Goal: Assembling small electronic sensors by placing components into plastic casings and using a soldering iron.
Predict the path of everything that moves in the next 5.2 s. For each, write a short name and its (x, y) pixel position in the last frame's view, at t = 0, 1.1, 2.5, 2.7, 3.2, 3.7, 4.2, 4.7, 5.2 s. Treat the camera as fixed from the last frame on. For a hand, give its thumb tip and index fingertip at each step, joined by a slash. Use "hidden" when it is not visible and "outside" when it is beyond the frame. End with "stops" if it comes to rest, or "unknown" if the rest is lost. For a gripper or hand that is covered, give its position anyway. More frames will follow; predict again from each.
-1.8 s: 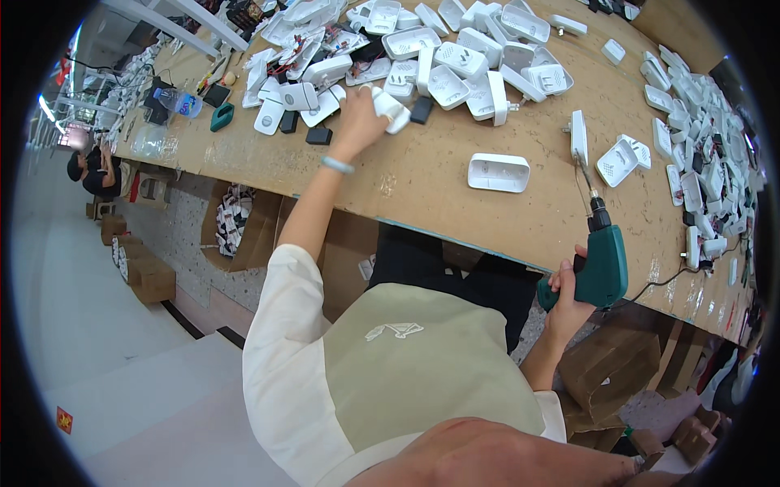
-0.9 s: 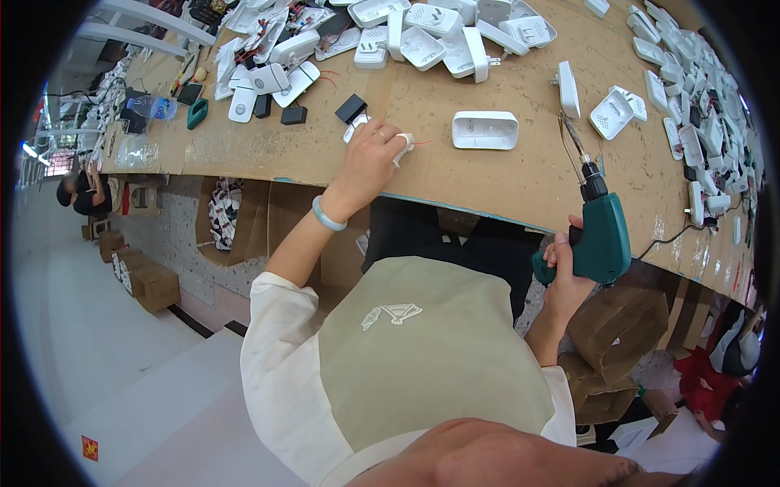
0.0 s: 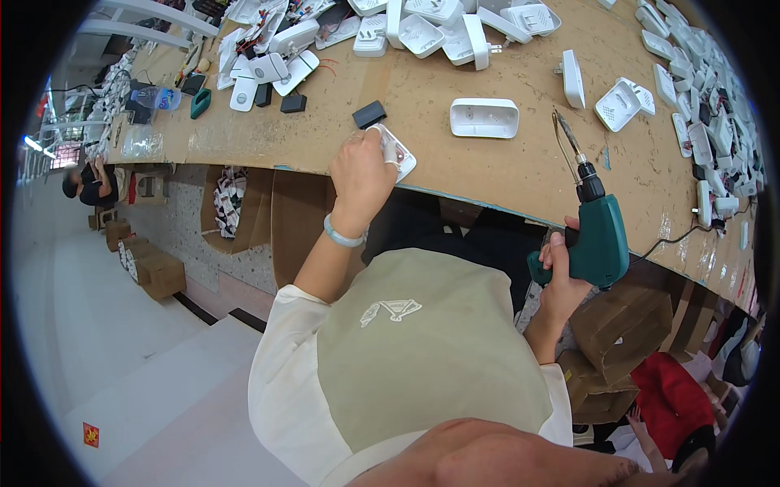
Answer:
green soldering gun: (600, 237) (598, 238) (515, 197) (515, 196) (515, 196) (513, 196) (519, 201) (542, 224) (543, 221)
white faceplate with wired circuit board: (390, 152) (405, 142) (413, 135) stops
left hand: (382, 158)/(377, 149) (418, 139)/(414, 127) (450, 128)/(451, 119) (451, 127)/(451, 119) (451, 127)/(450, 122) (447, 130)/(450, 123) (443, 133)/(450, 125) (453, 133)/(449, 126) (444, 140)/(447, 129)
right hand: (555, 233)/(570, 214) (553, 236)/(570, 218) (505, 212)/(515, 200) (504, 213)/(514, 201) (503, 212)/(515, 205) (504, 214)/(515, 206) (506, 216)/(518, 201) (518, 234)/(526, 225) (518, 232)/(525, 221)

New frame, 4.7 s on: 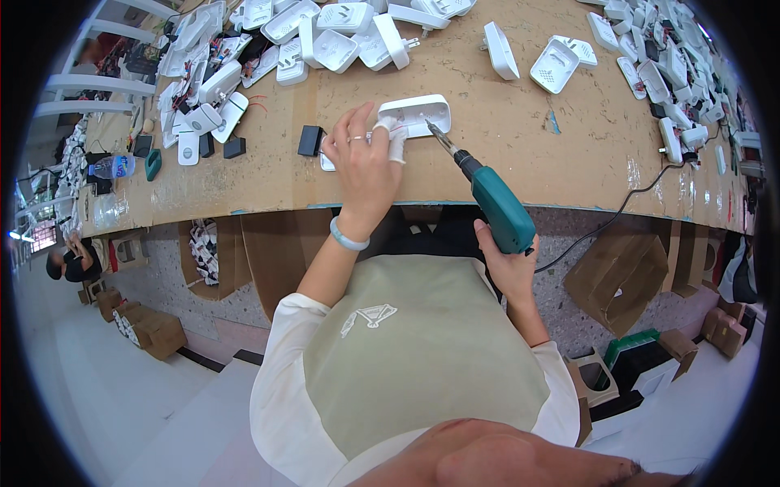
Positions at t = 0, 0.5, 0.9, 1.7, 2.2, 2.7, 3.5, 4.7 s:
green soldering gun: (501, 207) (501, 204) (494, 199) (472, 184) (466, 178) (468, 180) (469, 180) (523, 211)
right hand: (479, 224)/(485, 212) (477, 222)/(483, 209) (473, 217)/(478, 202) (461, 203)/(469, 190) (458, 199)/(465, 184) (459, 201)/(469, 190) (461, 201)/(471, 194) (491, 226)/(496, 221)

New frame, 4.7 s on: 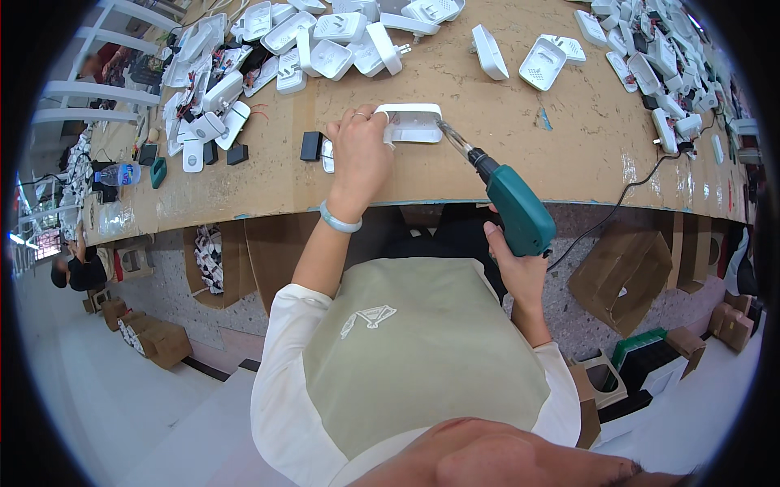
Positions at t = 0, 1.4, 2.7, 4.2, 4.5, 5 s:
green soldering gun: (518, 207) (470, 178) (548, 206) (559, 189) (574, 183) (582, 182)
white plastic casing: (408, 123) (411, 124) (343, 134) hidden hidden hidden
white faceplate with wired circuit board: (345, 156) (346, 155) (330, 193) hidden hidden hidden
white plastic casing: (330, 60) (330, 60) (330, 60) (339, 58) (342, 84) (422, 172)
white plastic casing: hidden hidden hidden hidden (393, 115) (393, 84)
white casing with plug prongs: (290, 72) (290, 72) (290, 72) hidden (301, 85) (329, 81)
left hand: (375, 138)/(384, 125) (376, 134)/(387, 123) (329, 159)/(328, 154) (332, 64)/(313, 47) (339, 111)/(338, 86) (406, 179)/(415, 153)
right hand: (487, 223)/(492, 218) (457, 200)/(462, 188) (505, 223)/(513, 202) (513, 204)/(526, 178) (532, 195)/(546, 172) (539, 190)/(552, 170)

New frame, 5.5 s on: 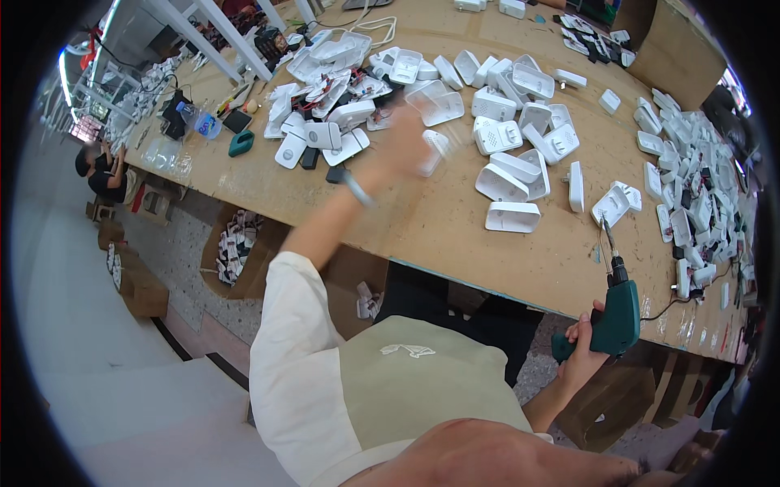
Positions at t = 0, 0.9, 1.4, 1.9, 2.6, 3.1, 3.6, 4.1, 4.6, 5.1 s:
green soldering gun: (618, 317) (609, 312) (605, 315) (601, 308) (595, 318) (586, 316) (581, 314) (530, 292) (524, 282) (523, 282)
white faceplate with wired circuit board: hidden (410, 208) (448, 232) (440, 233) (446, 229) (445, 233) stops
white faceplate with round grey grille: hidden (375, 192) (397, 203) stops
white faceplate with wired circuit board: hidden (420, 181) (403, 171) stops
left hand: (435, 129)/(421, 98) (406, 199)/(406, 173) (452, 261)/(457, 225) (419, 267)/(409, 248) (469, 255)/(461, 222) (467, 254)/(465, 222) (467, 255)/(469, 242) (479, 228)/(479, 221) (476, 226)/(483, 214) (475, 225)/(483, 214)
right hand: (585, 313)/(599, 301) (572, 313)/(589, 298) (565, 318)/(580, 302) (565, 312)/(578, 296) (558, 322)/(573, 306) (552, 322)/(564, 306) (549, 320)/(561, 303) (517, 302)/(526, 294) (512, 296)/(522, 286) (510, 295)/(522, 285)

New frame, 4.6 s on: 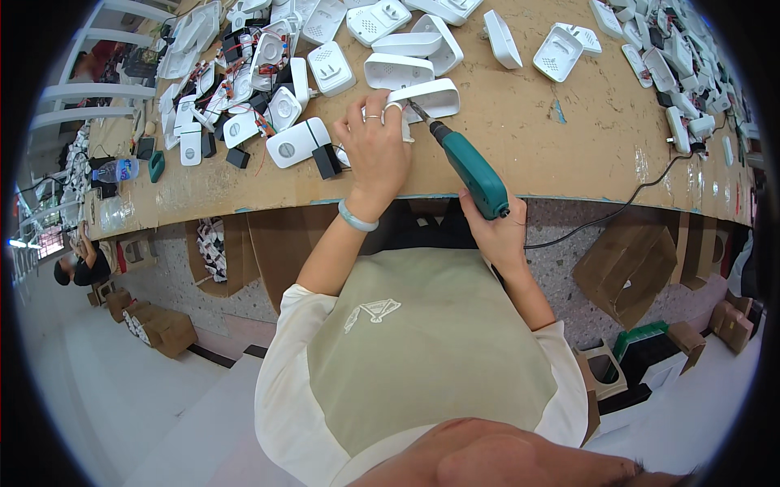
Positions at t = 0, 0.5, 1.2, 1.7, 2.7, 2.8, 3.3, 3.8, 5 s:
green soldering gun: (474, 172) (473, 172) (470, 172) (471, 172) (504, 191) (498, 186) (471, 166) stops
right hand: (464, 193)/(473, 178) (462, 192)/(472, 176) (461, 193)/(474, 183) (462, 194)/(471, 181) (480, 210)/(485, 199) (478, 207)/(484, 195) (463, 187)/(474, 171) stops

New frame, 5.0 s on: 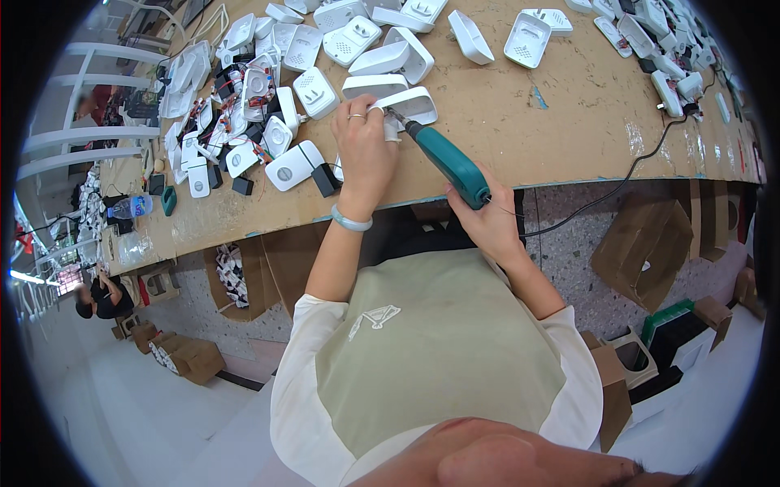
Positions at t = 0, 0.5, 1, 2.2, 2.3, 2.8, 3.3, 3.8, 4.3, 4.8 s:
green soldering gun: (453, 164) (451, 166) (459, 170) (558, 185) (555, 184) (550, 187) (567, 174) (576, 171) (568, 161) (565, 169)
white plastic casing: (405, 110) (404, 110) (404, 110) (278, 262) (300, 257) hidden hidden hidden hidden hidden
white faceplate with wired circuit board: (355, 164) (355, 164) (355, 164) (328, 281) (337, 270) hidden hidden hidden hidden hidden
white plastic casing: (374, 86) (374, 86) (374, 86) (374, 86) (374, 86) (374, 86) (365, 96) (373, 113) stops
white plastic casing: (379, 58) (379, 58) (379, 58) (379, 58) (379, 58) (379, 58) (370, 66) (381, 81) stops
left hand: (383, 128)/(381, 114) (384, 128)/(381, 114) (383, 128)/(381, 114) (292, 276)/(297, 259) (311, 267)/(313, 258) (372, 253)/(369, 254) (352, 109)/(344, 92) (298, 155)/(256, 164) (267, 148)/(263, 151) (266, 134)/(258, 138)
right hand: (450, 189)/(457, 173) (448, 191)/(459, 177) (453, 192)/(462, 179) (511, 199)/(522, 177) (508, 199)/(519, 176) (501, 200)/(515, 173) (519, 188)/(534, 165) (528, 179)/(541, 155) (525, 174)/(534, 155) (521, 182)/(533, 159)

